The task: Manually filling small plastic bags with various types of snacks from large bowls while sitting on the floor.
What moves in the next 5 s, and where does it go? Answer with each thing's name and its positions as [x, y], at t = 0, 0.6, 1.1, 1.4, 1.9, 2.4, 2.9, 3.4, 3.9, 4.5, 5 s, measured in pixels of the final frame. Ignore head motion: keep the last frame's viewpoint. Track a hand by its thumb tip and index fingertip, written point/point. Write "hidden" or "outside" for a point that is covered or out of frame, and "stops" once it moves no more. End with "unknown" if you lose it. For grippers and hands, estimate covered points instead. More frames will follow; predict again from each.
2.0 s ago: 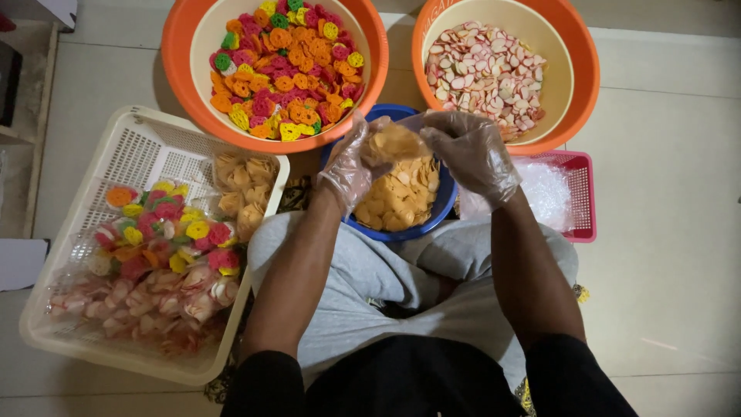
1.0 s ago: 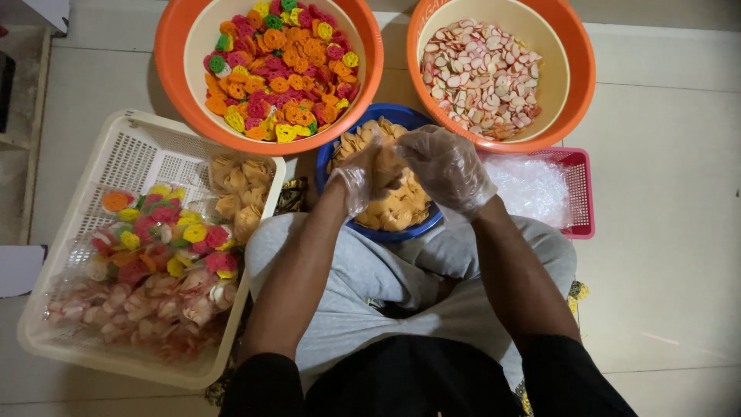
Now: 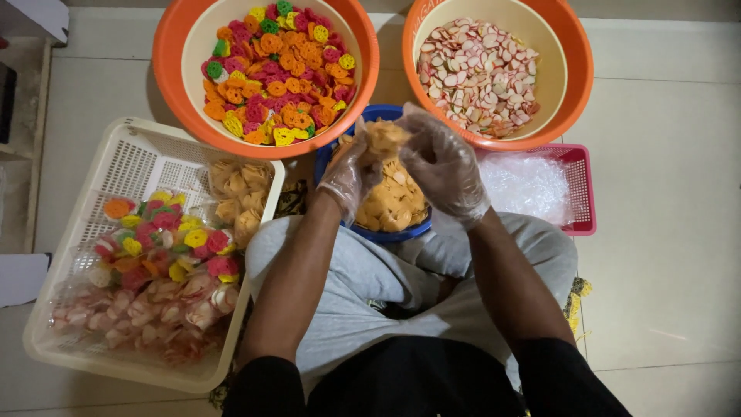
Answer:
handful of tan chips: hidden hidden hidden hidden [399, 178] [432, 125] hidden hidden hidden hidden hidden
left hand: [367, 129]/[375, 136] [355, 123]/[350, 112] [350, 119]/[348, 109] [350, 117]/[353, 110] [350, 118]/[348, 108] [352, 118]/[351, 109] [363, 126]/[372, 130] [354, 123]/[366, 135] [345, 118]/[355, 139] stops
right hand: [402, 154]/[404, 121] [372, 229]/[391, 203] [384, 197]/[396, 196] [373, 194]/[380, 197] [390, 180]/[391, 175] [424, 129]/[429, 135] [397, 136]/[390, 124] [403, 110]/[395, 114] [390, 208]/[397, 185] [392, 203]/[385, 196] [400, 183]/[401, 170]

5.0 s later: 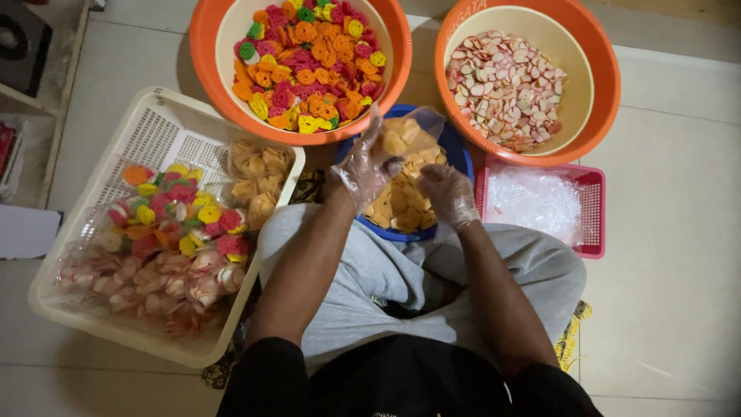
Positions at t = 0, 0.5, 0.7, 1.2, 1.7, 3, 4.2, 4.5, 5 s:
small clear plastic bag of tan chips: [404, 133] [408, 135] [408, 133] [409, 132] [402, 126] [406, 130] [403, 134] [402, 135] [422, 145]
handful of tan chips: [424, 177] [456, 115] hidden hidden hidden hidden hidden hidden hidden
left hand: [382, 114]/[388, 131] [389, 113]/[374, 134] [386, 116]/[388, 135] [391, 115]/[392, 131] [378, 105]/[386, 124] [383, 108]/[391, 130] [383, 116]/[392, 135] [379, 111]/[389, 134] [399, 144]/[410, 152]
right hand: [417, 182]/[419, 170] [453, 106]/[459, 95] [426, 119]/[428, 106] [436, 110]/[435, 102] [431, 130]/[435, 118] [417, 192]/[415, 190] [421, 126]/[417, 109] [423, 136]/[412, 104] [451, 133]/[438, 100]

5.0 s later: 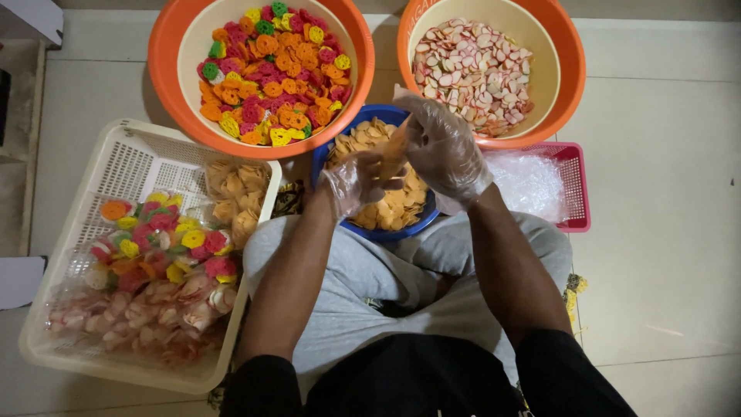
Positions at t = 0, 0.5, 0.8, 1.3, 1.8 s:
small clear plastic bag of tan chips: [393, 145] [390, 139] [395, 153] [389, 171] [246, 168]
left hand: [372, 147]/[384, 153] [366, 136]/[381, 141] [373, 146]/[387, 151] [369, 175]/[374, 171] [215, 159]/[228, 169]
right hand: [417, 130]/[398, 101] [441, 115]/[449, 99] [415, 143]/[414, 133] [403, 149]/[397, 143] [256, 148]/[246, 156]

